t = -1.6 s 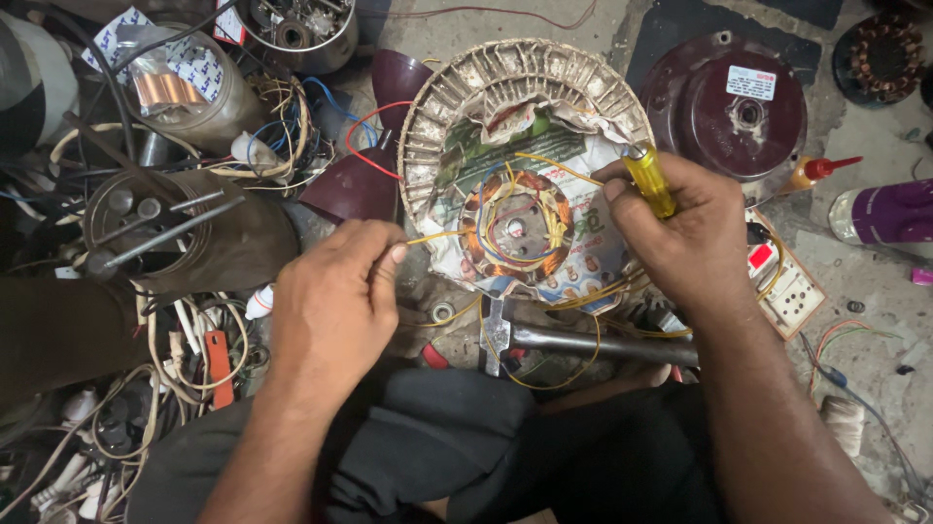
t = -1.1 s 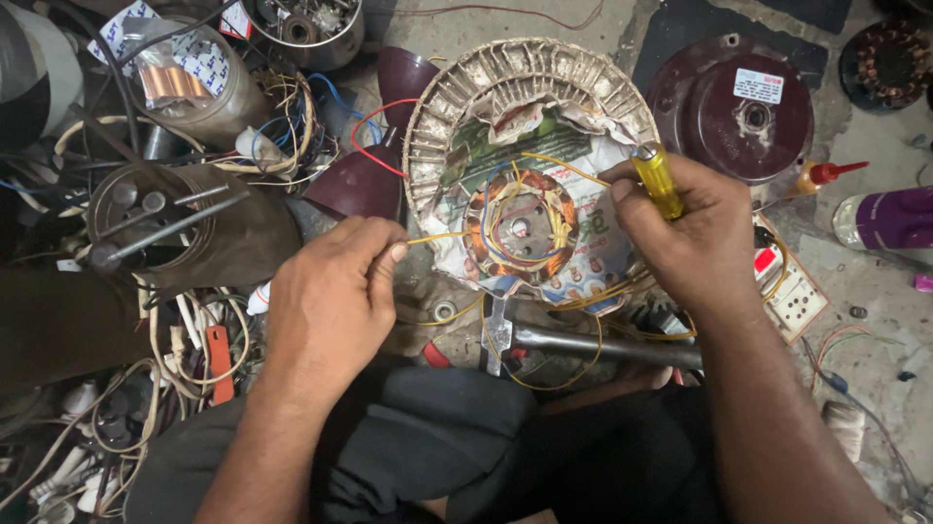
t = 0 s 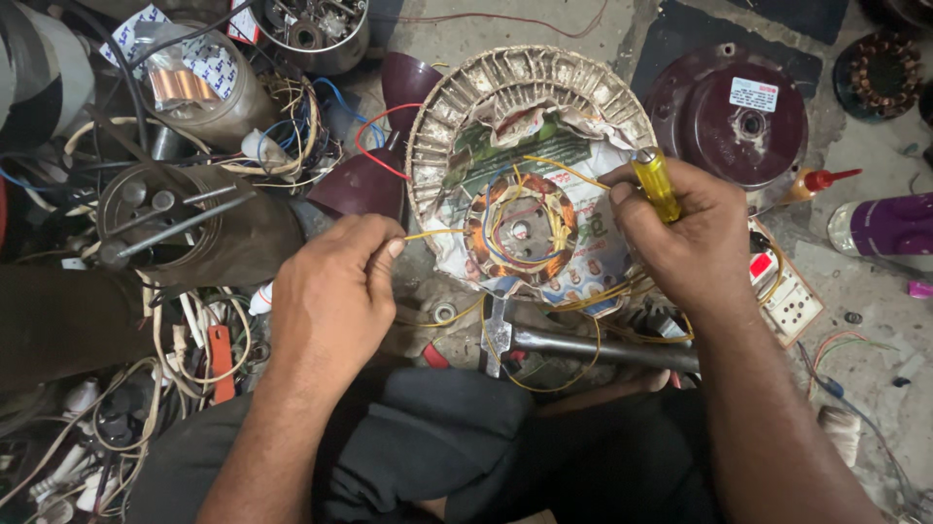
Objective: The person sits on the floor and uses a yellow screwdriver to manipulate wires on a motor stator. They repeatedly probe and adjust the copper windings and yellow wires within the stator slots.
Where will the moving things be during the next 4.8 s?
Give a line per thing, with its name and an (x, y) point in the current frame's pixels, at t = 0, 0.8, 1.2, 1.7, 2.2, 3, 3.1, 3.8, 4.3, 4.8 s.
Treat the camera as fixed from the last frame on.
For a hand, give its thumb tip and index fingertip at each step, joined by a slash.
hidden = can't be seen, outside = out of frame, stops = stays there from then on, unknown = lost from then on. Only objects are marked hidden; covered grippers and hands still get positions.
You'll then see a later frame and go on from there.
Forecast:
yellow screwdriver: (656, 188) (511, 344) (667, 284) (528, 277) (516, 286) (522, 289) (530, 284) (592, 230) (578, 233) (578, 231)
copper-wound motor stator: (520, 229) (520, 229) (520, 229) (491, 226) (494, 222) (499, 232) (493, 232) (503, 232) stops
yellow test wire: (414, 236) (468, 254) (375, 231) (353, 221) (362, 218) (367, 217) stops
yellow test wire: (598, 183) (476, 249) (367, 215) (356, 210) (368, 210) stops
left hand: (397, 241)/(395, 237) (479, 292)/(489, 291) (396, 256)/(408, 260) (371, 240)/(381, 249) (379, 238)/(391, 245) (384, 234)/(396, 238) (385, 232)/(396, 237) (381, 231)/(391, 237) (384, 230)/(397, 236) (387, 230)/(399, 237)
right hand: (623, 192)/(612, 187) (495, 315)/(497, 273) (595, 268)/(566, 246) (481, 248)/(486, 210) (471, 255)/(468, 215) (476, 235)/(465, 212) (489, 225)/(481, 203) (515, 202)/(519, 191) (504, 207)/(511, 199) (501, 208)/(508, 198)

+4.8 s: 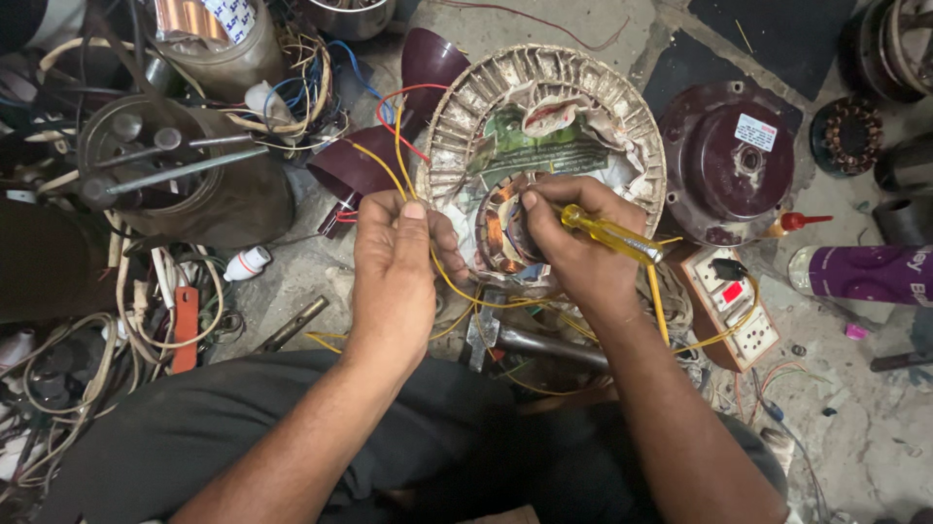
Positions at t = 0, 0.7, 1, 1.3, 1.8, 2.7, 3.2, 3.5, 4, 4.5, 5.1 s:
yellow screwdriver: (602, 231) (602, 234) (603, 235) (609, 228) (608, 228) (675, 234) (549, 339) (506, 288) (745, 179) (673, 173) (669, 171)
yellow test wire: (398, 186) (400, 187) (402, 187) (401, 186) (402, 188) (411, 192) (455, 208) (461, 220) (470, 196) (479, 191) (476, 188)
yellow test wire: (405, 178) (407, 179) (409, 179) (408, 177) (409, 179) (417, 183) (470, 208) (469, 213) (678, 163) (629, 183) (625, 186)
left hand: (415, 202)/(424, 212) (416, 203)/(425, 212) (417, 204)/(426, 212) (416, 204)/(426, 213) (417, 203)/(427, 213) (425, 212)/(431, 217) (474, 248)/(472, 255) (482, 263)/(479, 263) (452, 216)/(445, 204) (469, 202)/(458, 191) (460, 196)/(453, 189)
right hand: (529, 198)/(536, 189) (528, 203)/(536, 193) (530, 202)/(537, 193) (534, 198)/(539, 187) (533, 197)/(541, 187) (583, 185)/(591, 187) (508, 288)/(508, 251) (508, 303)/(504, 265) (701, 186)/(689, 175) (653, 198)/(647, 185) (647, 196)/(638, 187)

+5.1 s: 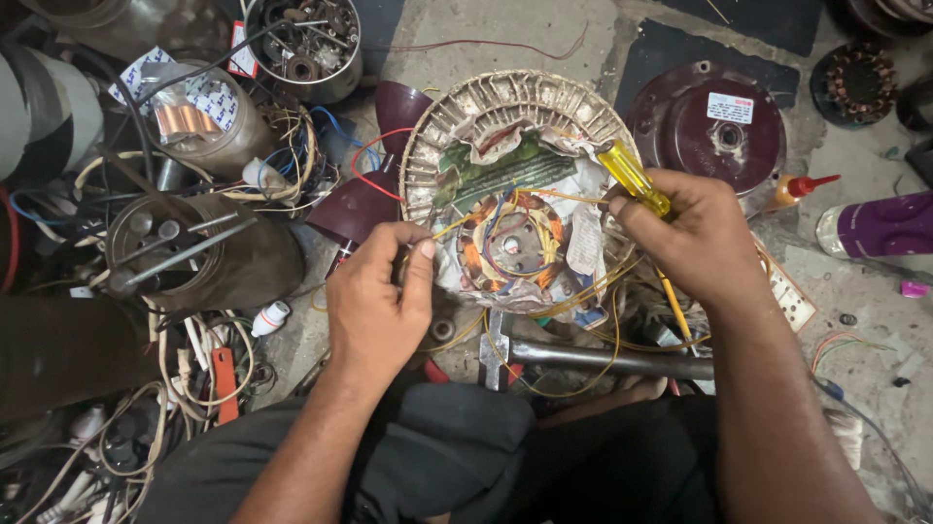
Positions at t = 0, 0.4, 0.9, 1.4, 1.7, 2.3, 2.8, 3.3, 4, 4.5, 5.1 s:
yellow screwdriver: (634, 179) (633, 179) (636, 179) (634, 177) (638, 173) (645, 165) (642, 168) (641, 168) (663, 155) stops
yellow test wire: (595, 201) (594, 201) (599, 202) (594, 200) (598, 199) (603, 193) (597, 200) (596, 199) (617, 186) stops
right hand: (617, 207)/(609, 199) (618, 209)/(610, 201) (619, 209)/(610, 199) (620, 206)/(610, 194) (620, 206)/(609, 196) (626, 196)/(618, 192) (619, 205)/(614, 201) (616, 206)/(611, 205) (641, 193)/(633, 191) (642, 197)/(633, 196) (637, 198)/(634, 202)

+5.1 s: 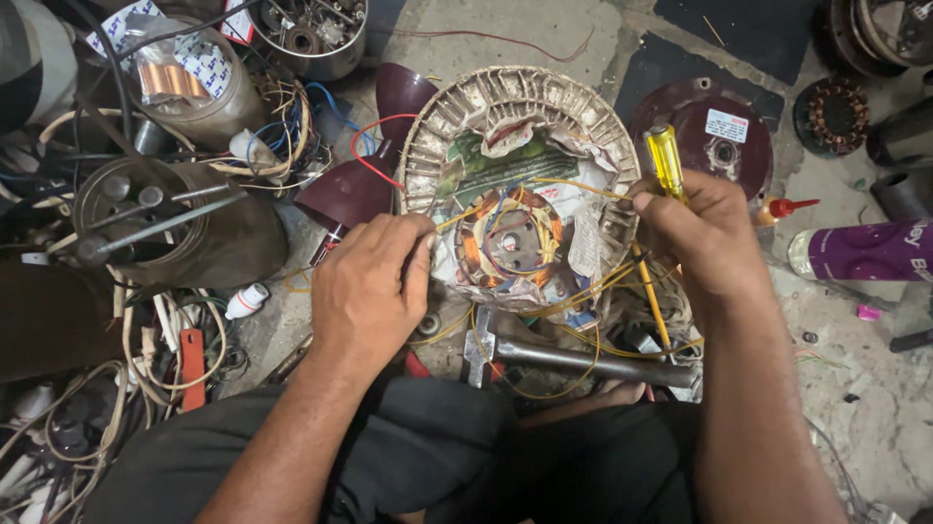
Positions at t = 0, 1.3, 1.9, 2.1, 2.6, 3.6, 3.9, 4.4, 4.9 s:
yellow screwdriver: (666, 163) (664, 164) (662, 168) (661, 167) (662, 166) (668, 163) (652, 174) (644, 180) (670, 171)
right hand: (641, 202)/(637, 206) (640, 204)/(633, 206) (637, 207)/(630, 208) (638, 206)/(629, 207) (638, 205)/(629, 204) (644, 201)/(640, 202) (628, 206)/(622, 196) (624, 213)/(615, 202) (655, 202)/(644, 195)

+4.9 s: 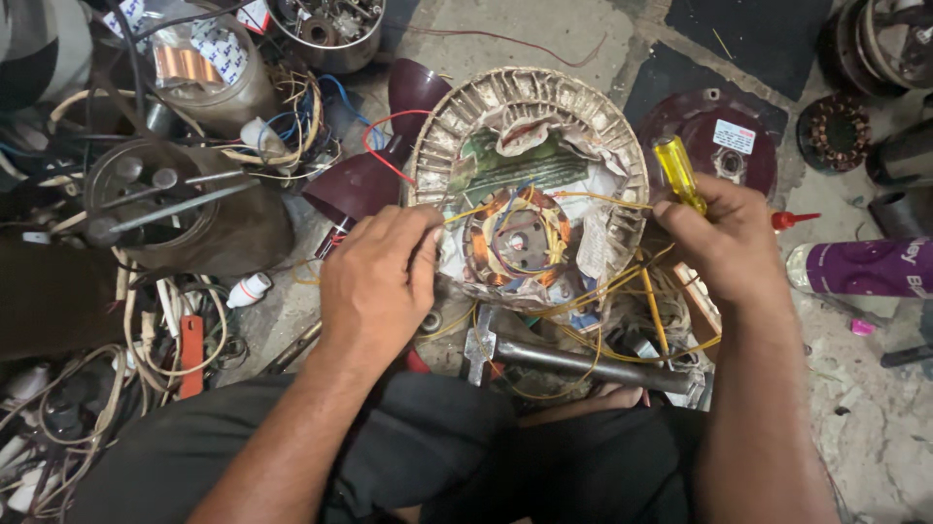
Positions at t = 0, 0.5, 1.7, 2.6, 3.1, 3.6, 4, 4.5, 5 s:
yellow screwdriver: (679, 176) (671, 177) (494, 306) (558, 235) (571, 196) (597, 177) (600, 171) (808, 276) (857, 424)
copper-wound motor stator: (516, 240) (516, 240) (516, 240) (513, 259) (522, 229) (534, 238) (517, 231) (637, 323) (690, 331)
crumpled newspaper sheet: (529, 188) (529, 188) (529, 188) (530, 238) (544, 202) (578, 221) (561, 220) (777, 375) (777, 375)
yellow test wire: (452, 220) (455, 218) (413, 266) (435, 176) (452, 178) (445, 255) (401, 260) (503, 314) (533, 314)
yellow test wire: (639, 205) (633, 207) (426, 266) (444, 164) (464, 171) (456, 244) (409, 246) (514, 302) (548, 303)
left hand: (437, 237)/(435, 221) (439, 237)/(436, 222) (424, 294)/(443, 285) (441, 203)/(451, 210) (461, 209)/(467, 198) (464, 287)/(470, 267) (420, 281)/(431, 275) (517, 338)/(528, 337) (551, 339)/(561, 335)
right hand: (663, 206)/(653, 199) (657, 210)/(648, 203) (477, 327)/(486, 312) (553, 259)/(560, 247) (568, 230)/(575, 213) (588, 223)/(603, 190) (585, 195)/(589, 172) (772, 287)/(729, 297) (782, 352)/(792, 351)

